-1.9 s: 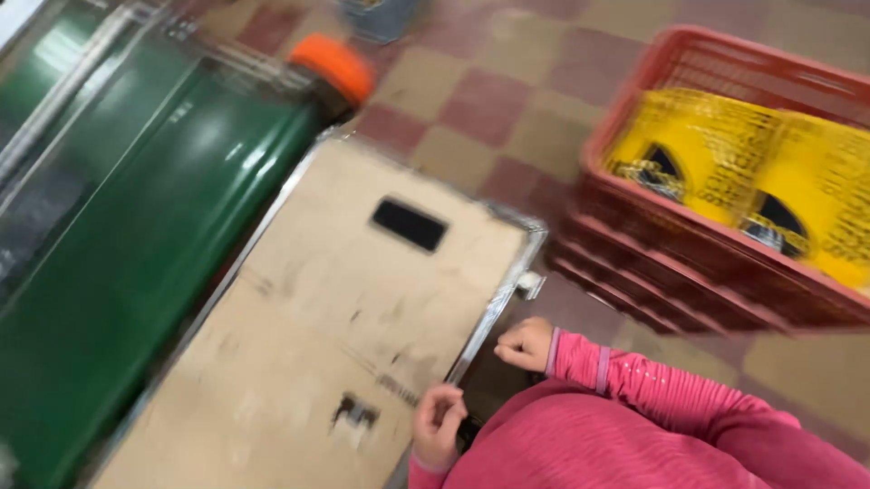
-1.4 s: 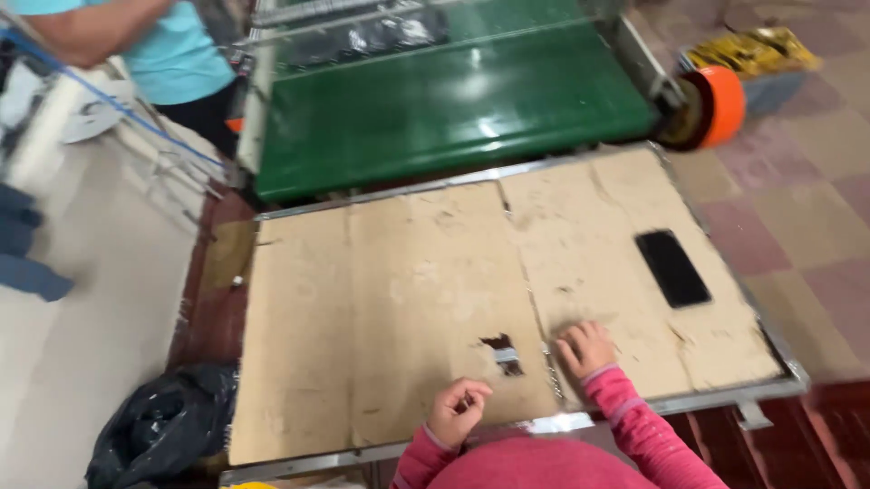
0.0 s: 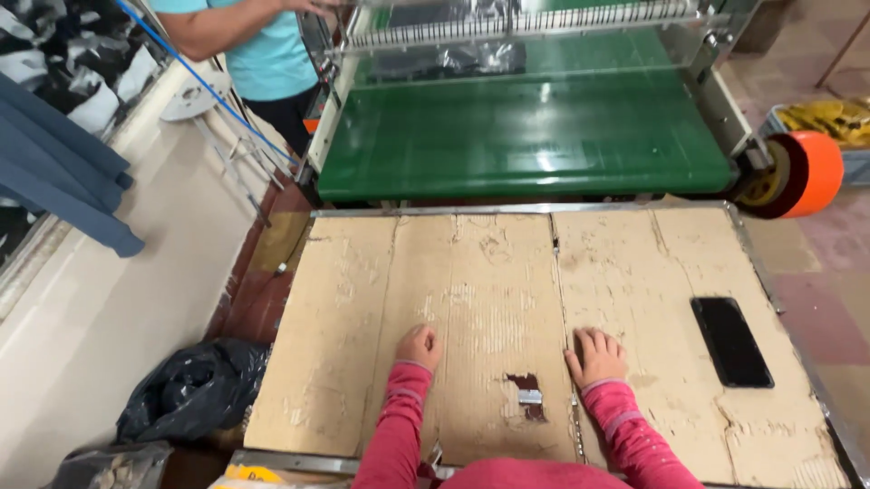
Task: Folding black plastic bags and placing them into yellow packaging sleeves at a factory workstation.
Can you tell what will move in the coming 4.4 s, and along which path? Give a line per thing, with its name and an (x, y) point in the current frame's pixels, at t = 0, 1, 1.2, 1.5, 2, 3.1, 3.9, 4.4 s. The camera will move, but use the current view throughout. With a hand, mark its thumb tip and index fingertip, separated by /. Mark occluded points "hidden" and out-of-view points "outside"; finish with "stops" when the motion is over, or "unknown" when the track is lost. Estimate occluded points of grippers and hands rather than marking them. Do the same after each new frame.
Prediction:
black plastic bag: (449, 48) (449, 48) (449, 48) (432, 149) (429, 255) (451, 266) (457, 299) (449, 310)
left hand: (434, 338)/(432, 343) (438, 220)/(444, 231) (431, 203)/(444, 210) (400, 218)/(416, 219) (316, 356)/(319, 355) (333, 369)/(320, 380) (386, 333)/(375, 319) (456, 279)/(451, 254)
right hand: (565, 351)/(576, 329) (561, 348)/(569, 327) (560, 346)/(566, 323) (561, 341)/(564, 326) (526, 306)/(534, 286) (569, 341)/(579, 333) (543, 340)/(549, 315) (514, 221)/(542, 210)

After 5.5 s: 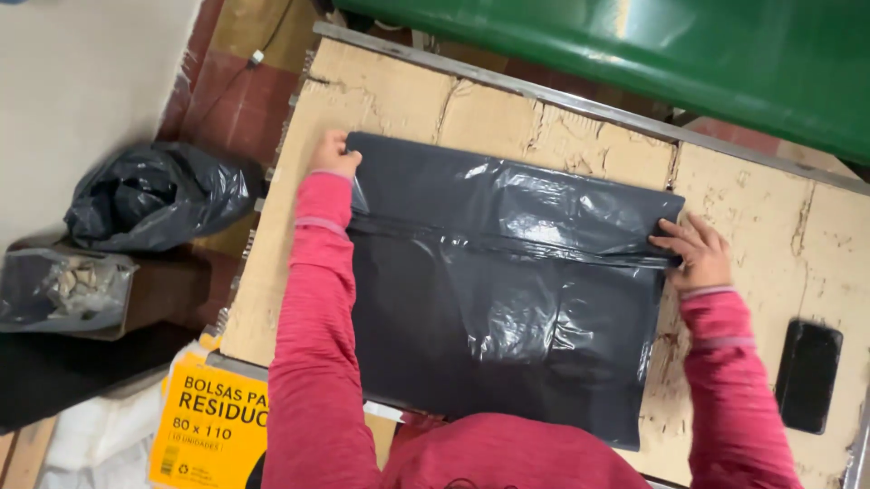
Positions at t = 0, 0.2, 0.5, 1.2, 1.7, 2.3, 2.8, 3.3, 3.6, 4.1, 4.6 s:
black plastic bag: (503, 285) (496, 289) (494, 281) (500, 278) (493, 288) (506, 305) (536, 301) (530, 331) (547, 320) (559, 334) (545, 417)
left hand: (354, 153)/(349, 141) (455, 177)/(446, 139) (404, 166)/(399, 130) (341, 254)/(349, 254) (502, 312)/(507, 280) (497, 284)/(496, 240) (416, 346)/(425, 335) (472, 291)/(478, 325) (477, 307)/(475, 306) (536, 288)/(510, 264) (528, 464)/(534, 451)
right hand: (663, 270)/(652, 239) (587, 271)/(590, 216) (610, 217)/(625, 177) (692, 334)/(696, 339) (515, 316)/(517, 283) (540, 289)/(558, 252) (467, 371)/(479, 330) (522, 381)/(513, 374) (536, 389)/(534, 386) (600, 402)/(603, 401) (584, 340)/(596, 329)

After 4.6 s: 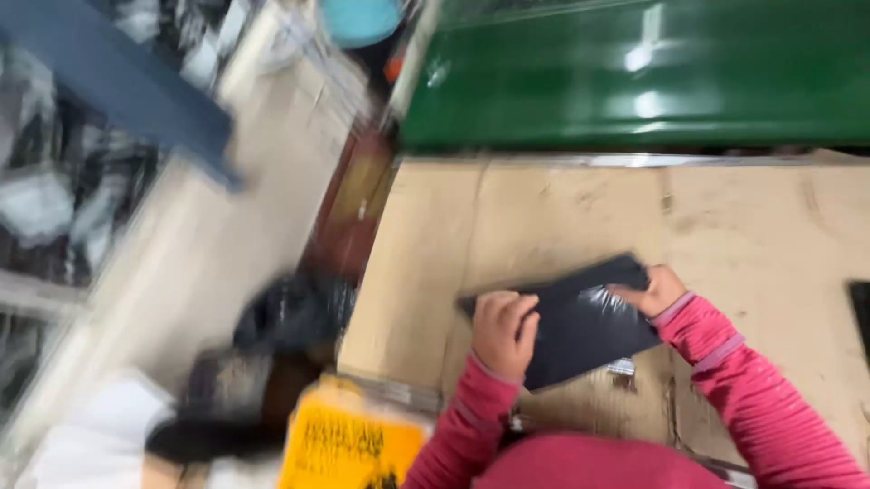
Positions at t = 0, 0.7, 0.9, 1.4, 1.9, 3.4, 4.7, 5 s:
black plastic bag: (571, 323) (554, 296) (555, 295) (560, 301) (601, 334) (532, 320) (534, 331) (561, 395)
yellow packaging sleeve: (351, 446) (337, 444) (337, 449) (290, 444) (394, 256) (470, 210) (484, 223) (545, 299)
left hand: (538, 311)/(539, 297) (413, 476)/(399, 467) (399, 473)/(399, 473) (291, 461)/(285, 455) (477, 263)/(477, 260) (456, 302)/(454, 303) (463, 324)/(466, 298) (496, 392)/(492, 381)
right hand: (606, 283)/(618, 276) (600, 292)/(601, 280) (598, 294)/(606, 284) (606, 299)/(607, 283) (656, 334)/(656, 331) (582, 319)/(586, 318) (567, 263)/(574, 267) (621, 373)/(620, 378)

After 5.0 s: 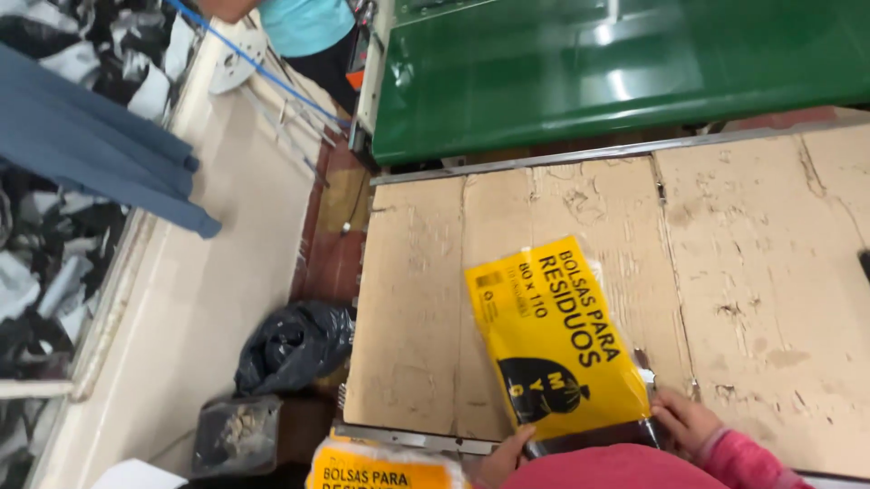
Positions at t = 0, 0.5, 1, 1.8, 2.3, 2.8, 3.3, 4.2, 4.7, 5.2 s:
yellow packaging sleeve: (557, 340) (596, 284) (615, 328) hidden hidden hidden hidden hidden hidden hidden
black plastic bag: hidden hidden hidden outside outside outside outside outside (524, 131) (542, 315)
left hand: (523, 443)/(516, 430) (557, 392)/(572, 388) (598, 426)/(607, 425) (620, 377)/(625, 379) (603, 394)/(611, 391) (583, 446)/(572, 428) (630, 440)/(629, 386) (491, 170)/(513, 170) (465, 231)/(475, 235) outside
right hand: (648, 400)/(648, 405) (655, 376)/(647, 383) (639, 361)/(630, 373) outside (695, 428)/(717, 460) (556, 391)/(550, 395) (600, 360)/(592, 337) (706, 347)/(726, 325) (679, 320)/(692, 296) (718, 429)/(704, 400)

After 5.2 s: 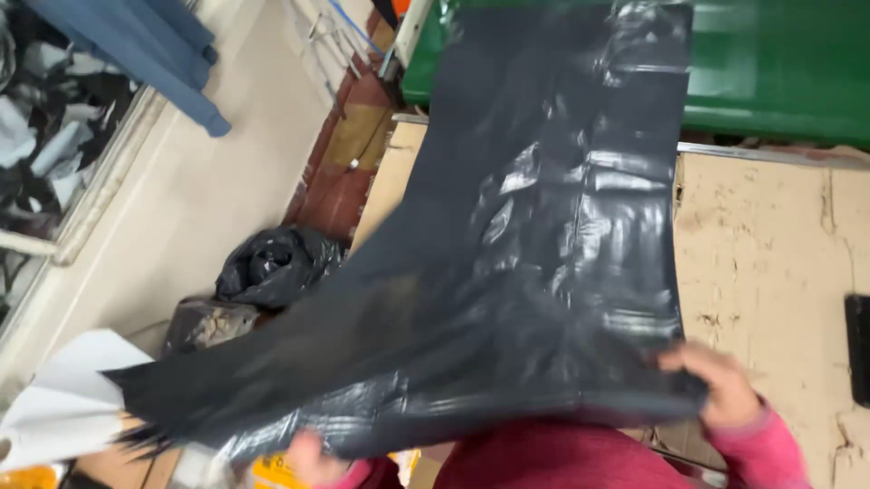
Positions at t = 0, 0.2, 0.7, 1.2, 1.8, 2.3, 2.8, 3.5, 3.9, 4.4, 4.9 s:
black plastic bag: (530, 258) (547, 254) (550, 232) (552, 249) (563, 245) (561, 240) (561, 274) (557, 271) (572, 266) (576, 256) (576, 267)
left hand: (346, 408)/(327, 400) (336, 314)/(326, 317) (416, 273)/(395, 286) (402, 338)/(393, 352) (582, 233)/(578, 195) (559, 193)/(564, 186) (413, 189)/(405, 177) (501, 217)/(503, 183) (455, 168)/(454, 159) (412, 274)/(425, 269) (558, 303)/(565, 269)
right hand: (662, 391)/(657, 364) (704, 433)/(710, 434) (682, 303)/(686, 312) (684, 383)/(690, 378) (658, 167)/(695, 155) (657, 139)/(676, 133) (680, 226)/(677, 221) (599, 219)/(610, 187) unknown

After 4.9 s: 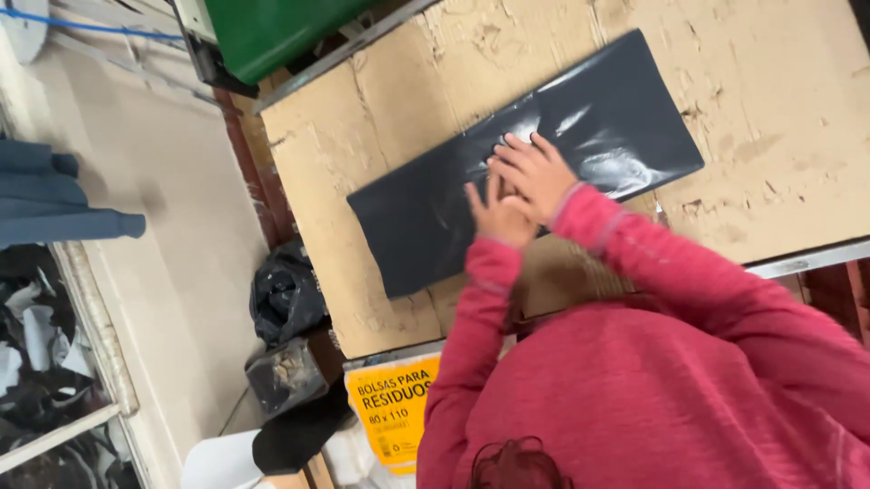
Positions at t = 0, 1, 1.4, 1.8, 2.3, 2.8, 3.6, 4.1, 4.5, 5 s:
black plastic bag: (523, 166) (510, 177) (534, 199) (565, 172) (550, 183) (548, 211) (520, 220) (524, 225) (517, 245) (594, 245)
yellow packaging sleeve: (397, 410) (397, 410) (397, 410) (397, 410) (397, 410) (397, 410) (407, 410) (437, 423) (324, 423) (363, 239)
left hand: (530, 208)/(516, 170) (445, 273)/(447, 250) (518, 288)/(511, 278) (480, 216)/(477, 225) (474, 233)/(472, 240) (507, 226)/(500, 219) (464, 404)/(465, 402) (435, 437)/(435, 440) (333, 402)/(332, 401) (441, 227)/(437, 216)
right hand: (507, 197)/(500, 158) (506, 230)/(496, 189) (522, 305)/(512, 286) (593, 249)/(594, 237) (631, 222)/(638, 224) (587, 159)/(571, 111) (550, 196)/(548, 183) (556, 199)/(561, 192) (562, 220)/(550, 200) (666, 220)/(660, 205)

